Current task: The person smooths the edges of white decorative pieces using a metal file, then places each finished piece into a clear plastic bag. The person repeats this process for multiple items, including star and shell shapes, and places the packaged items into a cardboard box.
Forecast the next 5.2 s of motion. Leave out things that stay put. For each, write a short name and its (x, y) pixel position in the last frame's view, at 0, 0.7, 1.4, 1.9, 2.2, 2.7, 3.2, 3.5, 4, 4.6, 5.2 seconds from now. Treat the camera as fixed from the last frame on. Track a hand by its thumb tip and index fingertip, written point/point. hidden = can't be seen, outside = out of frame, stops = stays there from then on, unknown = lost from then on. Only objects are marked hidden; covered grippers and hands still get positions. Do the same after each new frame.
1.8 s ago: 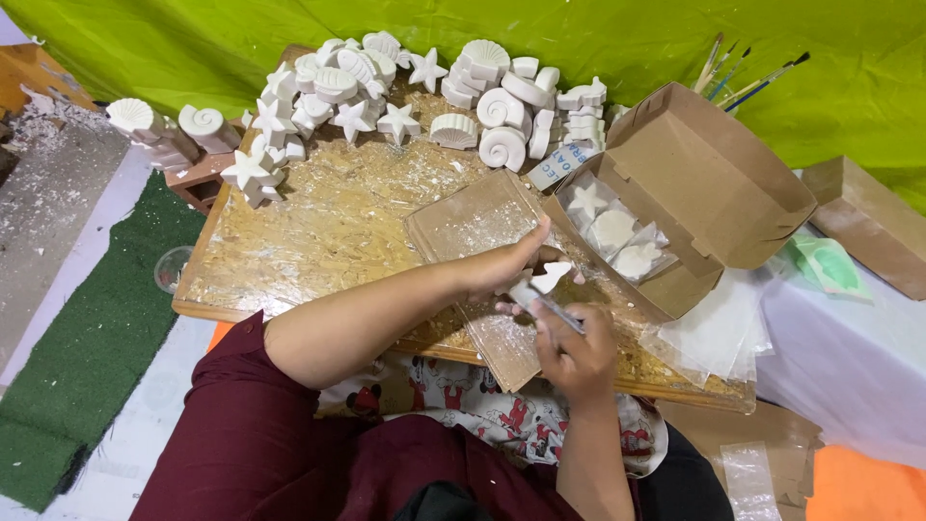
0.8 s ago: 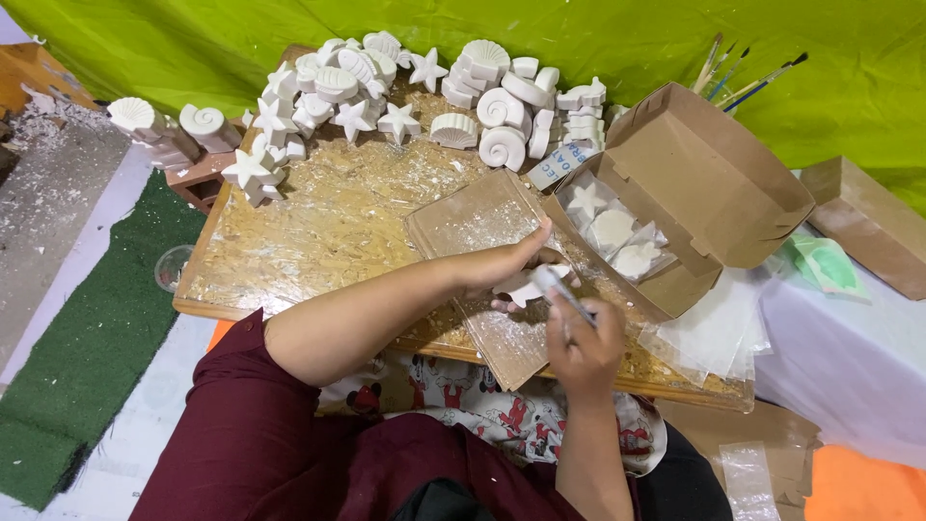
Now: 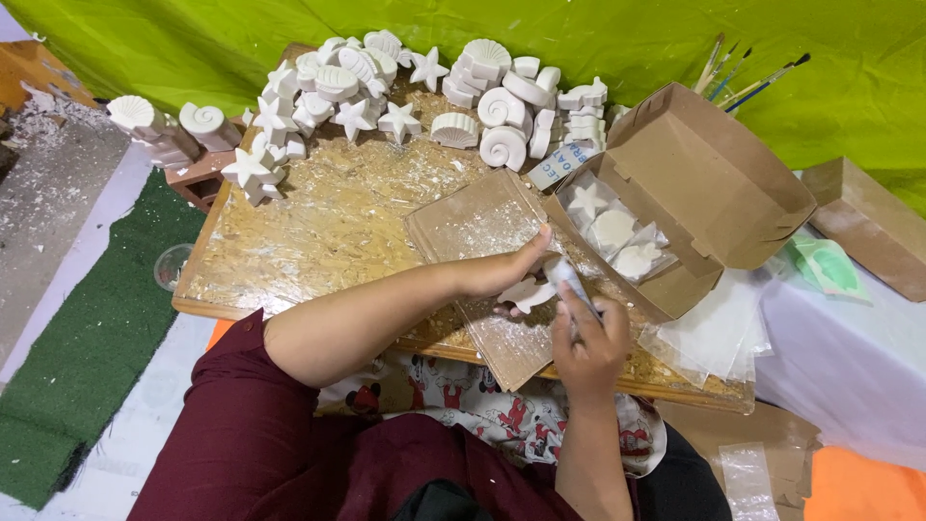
white plaster seahorse figure: (531, 294) (531, 293) (537, 285) (546, 279) (550, 274) (547, 271) (542, 262) (536, 257) (535, 267) (542, 264) (544, 265)
metal file: (574, 292) (574, 293) (563, 292) (533, 308) (540, 303) (540, 302) (542, 303) (558, 292) (569, 290) (602, 292) (589, 292)
left hand: (548, 219)/(559, 245) (533, 217)/(558, 259) (520, 206)/(559, 258) (520, 206)/(558, 259) (520, 197)/(565, 265) (506, 197)/(550, 257) (515, 195)/(547, 250) (549, 218)/(555, 250) (552, 235)/(560, 260) (544, 225)/(560, 248) (554, 238)/(559, 252)
right hand: (571, 309)/(564, 288) (569, 307)/(567, 288) (557, 309)/(553, 292) (531, 324)/(522, 310) (536, 322)/(530, 309) (534, 321)/(527, 307) (536, 317)/(529, 303) (557, 310)/(548, 295) (567, 306)/(561, 287) (599, 309)/(596, 286) (584, 310)/(583, 289)

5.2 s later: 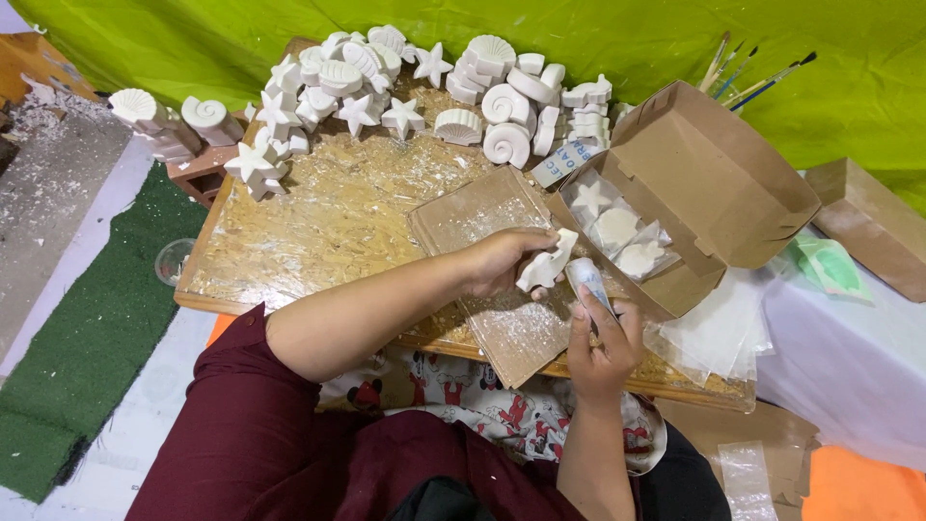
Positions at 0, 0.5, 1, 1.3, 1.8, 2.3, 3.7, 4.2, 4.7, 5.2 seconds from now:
white plaster seahorse figure: (547, 263) (541, 282) (541, 284) (540, 282) (551, 262) (550, 259) (550, 264) stops
metal file: (592, 291) (589, 284) (589, 287) (586, 287) (544, 296) (541, 295) (539, 298) (539, 295) (541, 300) (545, 302)
left hand: (556, 237)/(562, 251) (554, 259)/(557, 275) (556, 264)/(562, 278) (554, 263)/(557, 278) (544, 248)/(553, 259) (552, 239)/(563, 247) (549, 246)/(561, 247) stops
right hand: (586, 308)/(586, 288) (586, 304)/(580, 283) (587, 303)/(580, 283) (585, 307)/(581, 289) (541, 313)/(538, 301) (540, 315)/(532, 298) (538, 317)/(525, 294) (537, 318)/(529, 294) (542, 320)/(528, 298) (544, 320)/(532, 301)

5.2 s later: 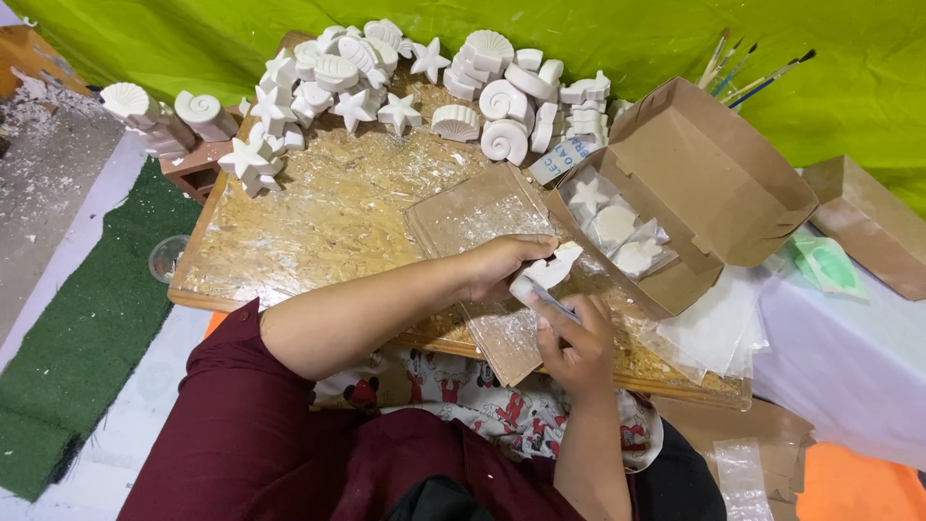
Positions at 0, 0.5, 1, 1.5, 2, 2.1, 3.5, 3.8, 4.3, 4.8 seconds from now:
metal file: (544, 301) (547, 296) (599, 298) (622, 293) (618, 291) (620, 292) (626, 286) (626, 286) (627, 287) (615, 293)
left hand: (551, 250)/(563, 252) (551, 250)/(563, 251) (553, 241)/(560, 250) (552, 231)/(565, 245) (551, 223)/(572, 229) (543, 221)/(565, 227) (557, 262)/(576, 248) (553, 264)/(577, 244) (568, 262)/(580, 248) (569, 243)/(590, 248)
right hand: (543, 318)/(531, 299) (546, 318)/(534, 298) (594, 322)/(590, 292) (612, 320)/(615, 294) (609, 317)/(610, 290) (604, 317)/(613, 289) (597, 298)/(626, 275) (602, 298)/(611, 282) (603, 297)/(621, 275) (600, 310)/(616, 275)

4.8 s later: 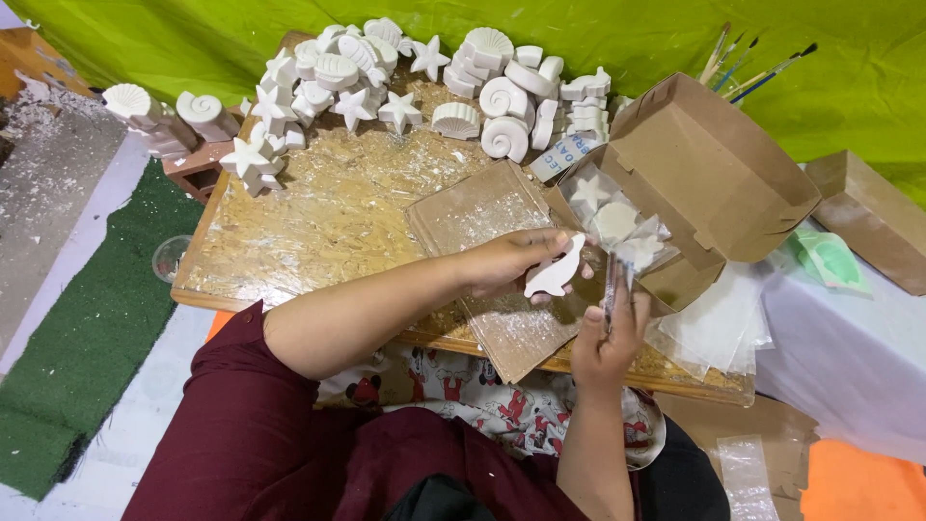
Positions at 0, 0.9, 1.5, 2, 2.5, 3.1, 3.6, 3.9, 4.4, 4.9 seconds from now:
white plaster seahorse figure: (557, 269) (549, 274) (526, 201) (534, 201) (536, 202) (539, 229) (562, 279) (586, 289) (636, 284) (636, 285)
metal file: (615, 289) (581, 283) (576, 283) (554, 301) stops
clear plastic bag: hidden hidden hidden (728, 326) (726, 319) (677, 278) (592, 255) (568, 279) (577, 279) (558, 267)
left hand: (568, 239)/(590, 244) (546, 199)/(577, 250) (509, 185)/(527, 180) (524, 185)/(522, 172) (528, 177)/(536, 188) (546, 199)/(554, 201) (578, 269)/(573, 260) (569, 254)/(564, 258) (562, 257)/(562, 231) (529, 219)/(547, 199)
right hand: (600, 306)/(616, 271) (574, 301)/(570, 277) (571, 298)/(565, 282) (689, 308)/(717, 289) (692, 331)/(693, 325) (609, 312)/(598, 308) (532, 317)/(580, 292) (585, 313)/(593, 297) (640, 312)/(648, 294) (643, 313)/(654, 295)

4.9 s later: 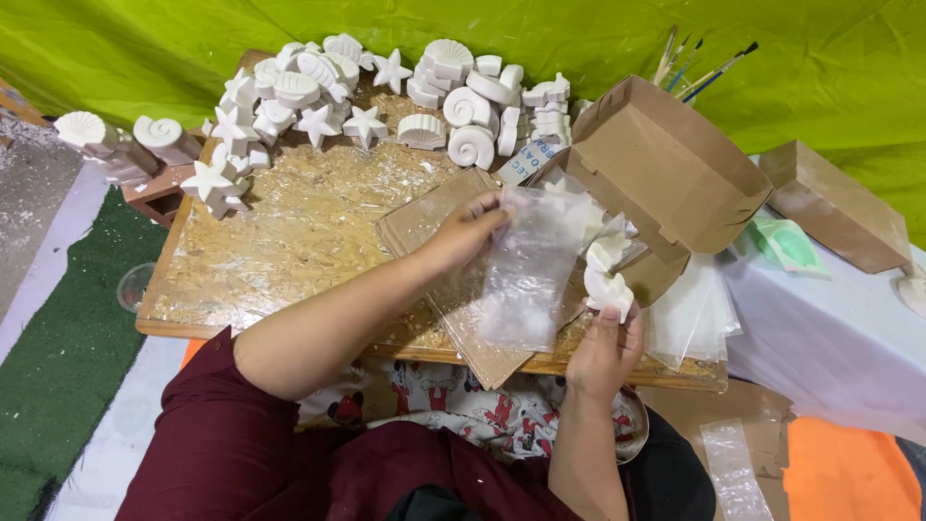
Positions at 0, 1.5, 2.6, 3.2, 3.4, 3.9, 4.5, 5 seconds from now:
white plaster seahorse figure: (606, 282) (594, 303) (587, 301) (585, 307) (575, 308) (527, 318) (549, 292) (552, 289)
clear plastic bag: (530, 269) (492, 324) (499, 351) (486, 353) (480, 356) (474, 351) (488, 328) (489, 332)
left hand: (499, 224)/(515, 204) (538, 265)/(526, 280) (539, 281)/(537, 296) (548, 307)/(551, 298) (546, 312)/(548, 303) (543, 317)/(547, 307) (533, 311)/(538, 281) (544, 295)/(560, 268)
right hand: (615, 309)/(624, 290) (617, 321)/(613, 299) (613, 319)/(610, 298) (606, 310)/(601, 297) (590, 311)/(583, 298) (550, 316)/(543, 294) (542, 309)/(576, 273) (577, 318)/(597, 282)

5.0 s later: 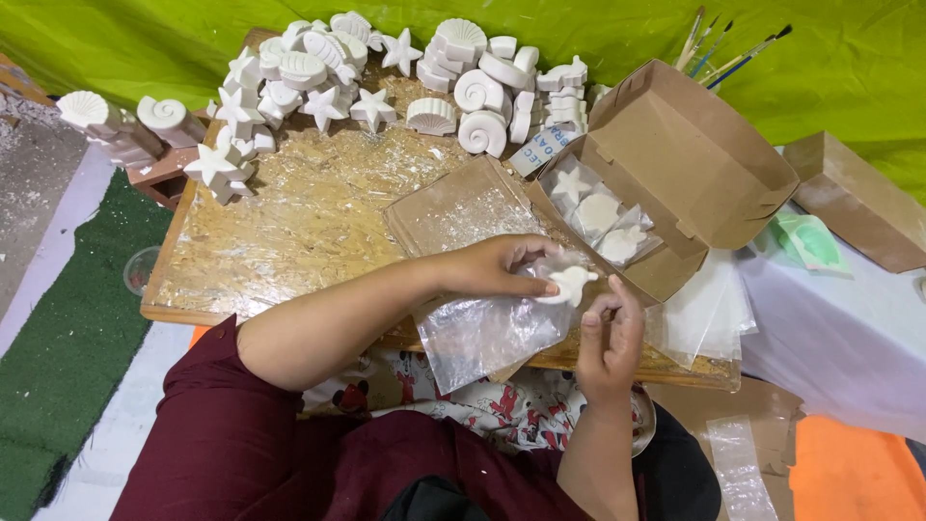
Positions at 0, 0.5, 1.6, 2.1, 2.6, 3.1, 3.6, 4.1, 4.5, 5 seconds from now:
white plaster seahorse figure: (564, 285) (544, 297) (542, 272) (533, 299) (549, 296) (531, 306) (599, 302) (577, 272) (574, 264) (569, 265)
clear plastic bag: (498, 327) (509, 356) (511, 309) (502, 323) (525, 312) (541, 292) (653, 321) (634, 296) (617, 287) (607, 292)
left hand: (556, 292)/(573, 263) (549, 299)/(569, 274) (553, 243)/(538, 238) (558, 269)/(546, 263) (559, 268)/(554, 271) (558, 260)/(553, 259) (565, 279)/(552, 203) (562, 283)/(564, 260) (553, 275)/(562, 252) (554, 269)/(564, 251)
right hand: (590, 315)/(612, 278) (592, 310)/(616, 285) (527, 318)/(550, 284) (527, 323)/(536, 300) (557, 309)/(563, 300) (491, 334)/(524, 300) (585, 315)/(629, 300) (621, 329)/(655, 327) (728, 377)/(704, 327) (622, 344)/(635, 316)

